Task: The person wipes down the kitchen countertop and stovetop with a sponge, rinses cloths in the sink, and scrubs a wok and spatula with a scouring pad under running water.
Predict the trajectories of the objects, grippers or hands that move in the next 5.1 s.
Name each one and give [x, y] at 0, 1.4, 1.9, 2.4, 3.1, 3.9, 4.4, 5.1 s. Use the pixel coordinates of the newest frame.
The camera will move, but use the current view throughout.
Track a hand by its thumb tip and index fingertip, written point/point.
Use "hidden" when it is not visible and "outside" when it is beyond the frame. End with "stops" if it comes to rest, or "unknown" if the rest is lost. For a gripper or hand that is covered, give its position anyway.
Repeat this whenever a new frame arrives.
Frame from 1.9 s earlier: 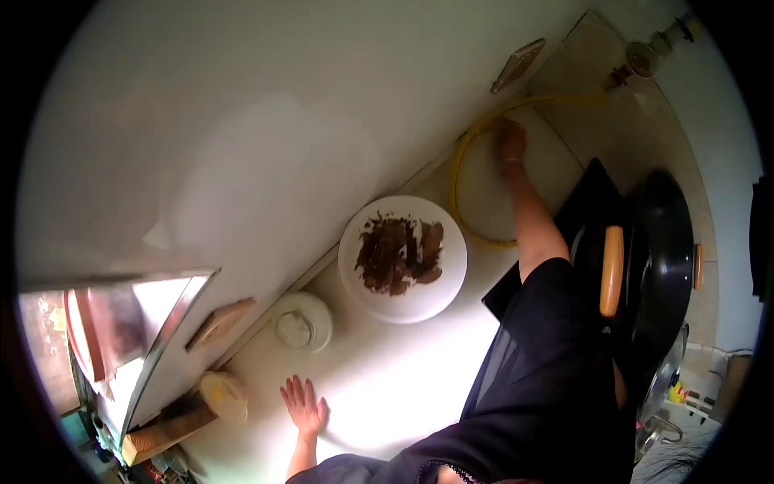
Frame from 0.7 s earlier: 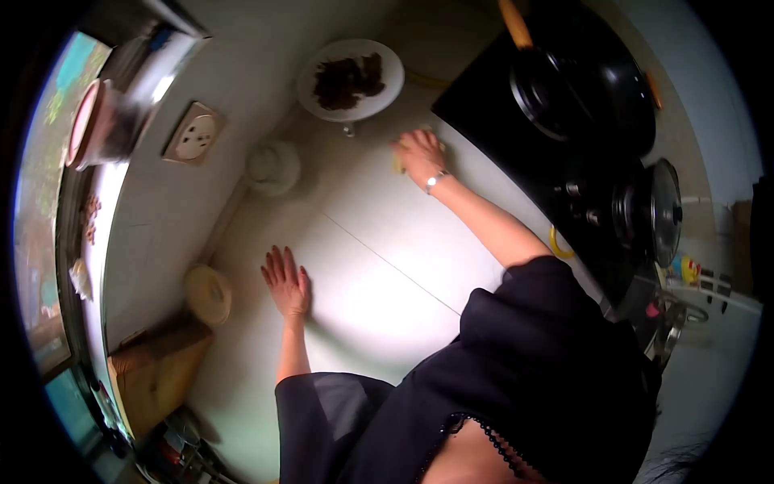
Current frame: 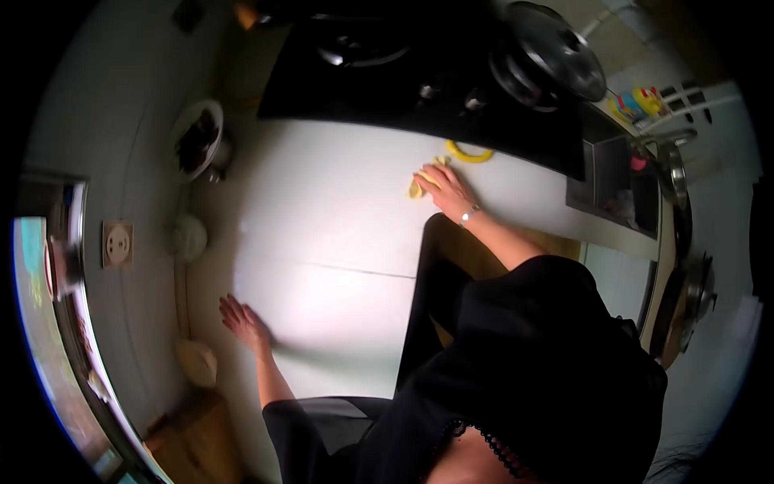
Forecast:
yellow cleaning cloth: [422, 181] [596, 121] [589, 124] [543, 131] [585, 151] [544, 158] [570, 174] [558, 170]
left hand: [246, 306]/[229, 297] [459, 199]/[436, 170] [459, 197]/[432, 167] unknown
right hand: [440, 191]/[419, 175] [590, 136]/[591, 122] [592, 135]/[593, 119] [546, 149]/[545, 121] [587, 178]/[585, 161] [558, 177]/[555, 170] [573, 176]/[562, 155] [560, 173]/[546, 149]

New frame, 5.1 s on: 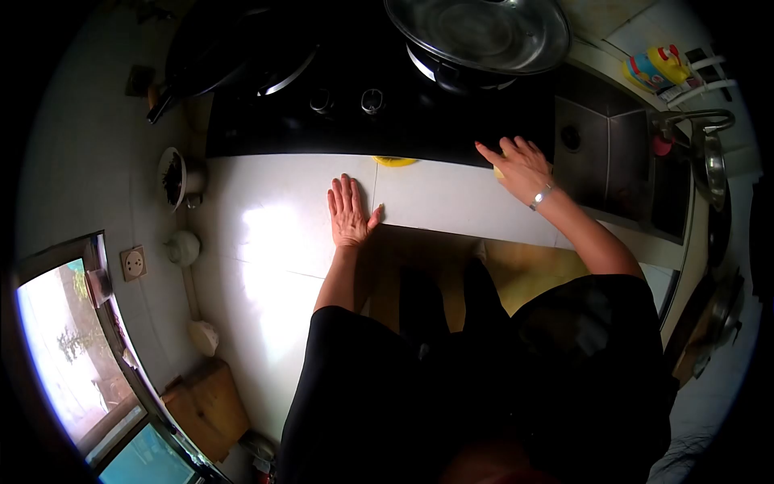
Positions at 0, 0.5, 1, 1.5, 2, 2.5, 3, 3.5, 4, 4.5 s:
yellow cleaning cloth: [499, 172] [505, 177] [463, 158] [470, 199] [538, 197] [548, 129] [549, 72] [545, 94] [569, 224] [640, 240]
gray mesh scouring cloth: hidden hidden hidden hidden [635, 200] [635, 200] [635, 200] [635, 200] [635, 200] [643, 214]
right hand: [504, 175]/[481, 145] [508, 183]/[491, 159] [461, 168]/[461, 145] [481, 218]/[459, 202] [524, 224]/[519, 208] [503, 177]/[495, 172] [554, 68]/[547, 56] [545, 116]/[536, 104] [575, 246]/[568, 239] [643, 254]/[640, 247]

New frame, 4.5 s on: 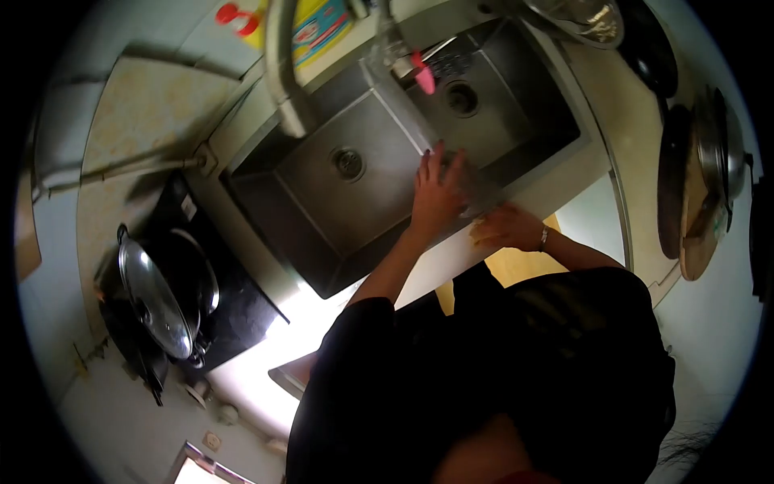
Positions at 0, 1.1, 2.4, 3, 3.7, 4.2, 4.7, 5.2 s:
yellow cleaning cloth: [480, 230] [577, 146] [574, 145] [577, 143] [593, 93] [536, 102] [486, 188] [472, 194]
gray mesh scouring cloth: [469, 188] [414, 53] [368, 148] stops
beige striped dishcloth: [445, 180] [445, 180] [448, 187] [398, 178] [377, 239] [377, 235] [379, 232] [381, 230]
left hand: [464, 193]/[462, 153] [443, 33]/[422, 11] [441, 182]/[433, 174] [389, 193]/[384, 202] [388, 246]/[380, 242] [387, 240]/[376, 242] [387, 238]/[379, 238] [391, 236]/[381, 236]
right hand: [499, 242]/[482, 243] [579, 162]/[582, 143] [576, 160]/[579, 139] [584, 160]/[585, 142] [591, 100]/[592, 88] [540, 117]/[538, 102] [494, 203]/[485, 190] [478, 238]/[460, 220]

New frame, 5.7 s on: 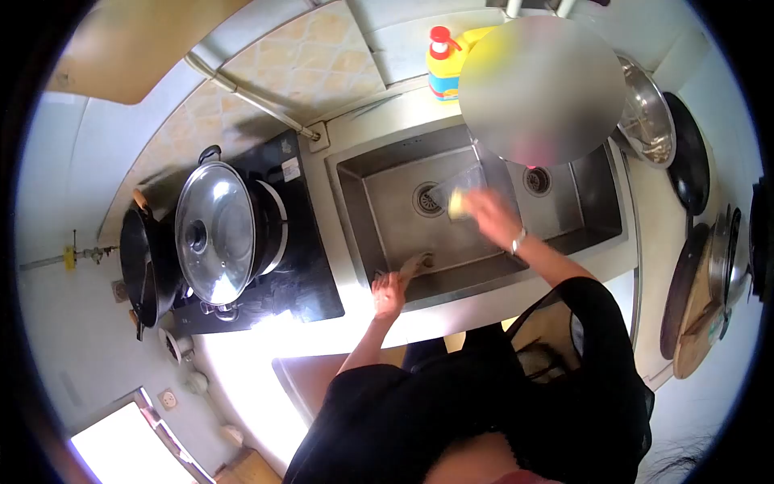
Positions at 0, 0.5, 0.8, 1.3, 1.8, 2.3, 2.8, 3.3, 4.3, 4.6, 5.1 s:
yellow cleaning cloth: [458, 203] [490, 109] [386, 103] [339, 149] [359, 243] [482, 208] [538, 154] [543, 168] [472, 234] stops
beige striped dishcloth: [412, 267] [388, 274] [385, 277] [383, 276] [383, 280] [379, 280] [386, 278] [388, 277] [445, 227] [460, 211] [447, 192]
left hand: [400, 281]/[398, 277] [399, 292]/[395, 286] [398, 291]/[394, 282] [398, 291]/[395, 282] [399, 289]/[393, 283] [395, 288]/[390, 283] [395, 286]/[395, 282] [394, 286]/[393, 280] [439, 216]/[435, 205] [450, 209]/[446, 202] [430, 206]/[426, 200]
right hand: [478, 212]/[466, 199] [480, 122]/[487, 114] [407, 115]/[406, 100] [340, 167]/[335, 154] [367, 259]/[355, 262] [494, 203]/[481, 189] [557, 156]/[554, 140] [554, 166]/[550, 138] [458, 218]/[456, 229] [468, 198]/[464, 199] [473, 187]/[480, 183]

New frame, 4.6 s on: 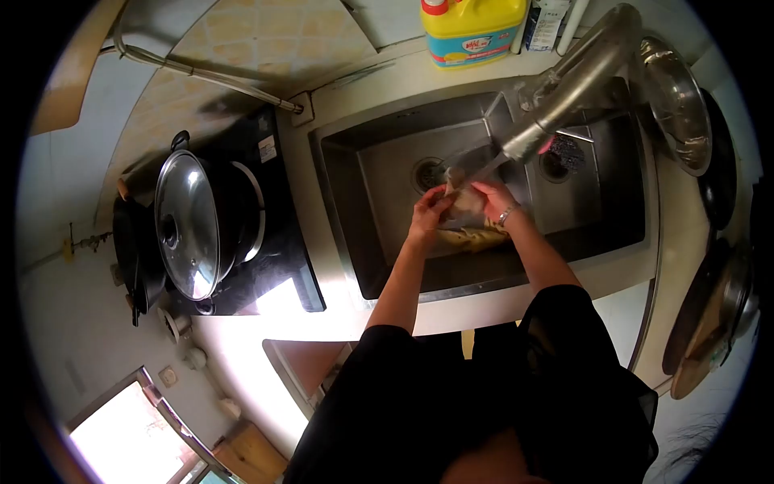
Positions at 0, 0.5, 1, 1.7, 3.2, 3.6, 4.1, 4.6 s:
beige striped dishcloth: [463, 197] [449, 172] [439, 173] [434, 170] [436, 193] [451, 187] [437, 191] [455, 168]
left hand: [450, 195]/[447, 185] [428, 190]/[424, 182] [428, 221]/[426, 214] [427, 220]/[432, 215] [429, 179]/[446, 180] [451, 189]/[458, 188] [424, 169]/[460, 173] [455, 162]/[451, 156]
right hand: [473, 182]/[469, 182] [481, 168]/[490, 164] [477, 193]/[486, 187] [459, 199]/[469, 187] [422, 211]/[430, 206] [447, 186]/[450, 186] [426, 205]/[437, 198] [472, 165]/[454, 168]

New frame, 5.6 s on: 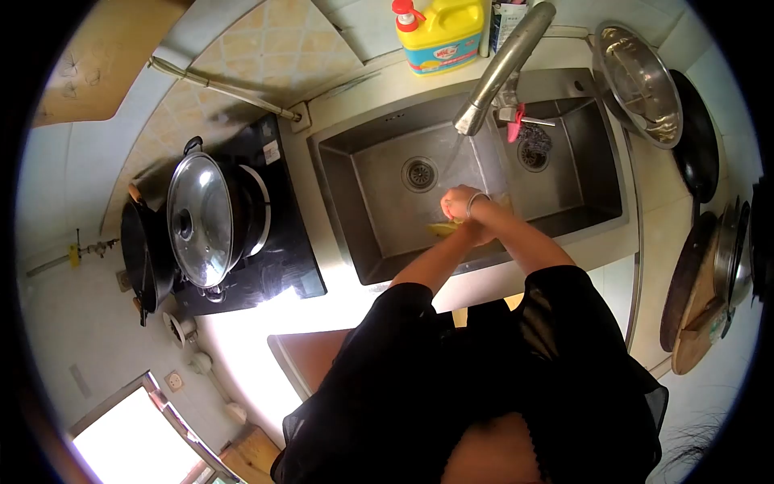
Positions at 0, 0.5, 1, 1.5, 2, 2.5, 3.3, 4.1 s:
yellow cleaning cloth: [445, 229] [445, 229] [445, 229] [445, 229] [445, 229] [445, 229] [475, 218] [469, 222]
beige striped dishcloth: [460, 208] [514, 173] [535, 163] [539, 113] [538, 114] [573, 119] [510, 40] [542, 50]
left hand: [505, 227]/[504, 217] [504, 193]/[509, 184] [509, 186]/[499, 170] [521, 143]/[526, 147] [525, 139]/[525, 137] [530, 175]/[535, 150] [454, 226]/[456, 217] [469, 211]/[465, 202]
right hand: [447, 210]/[451, 219] [515, 153]/[505, 157] [566, 152]/[564, 148] [567, 87]/[565, 83] [571, 90]/[563, 84] [621, 94]/[616, 67] outside/[475, 2] [494, 204]/[492, 206]

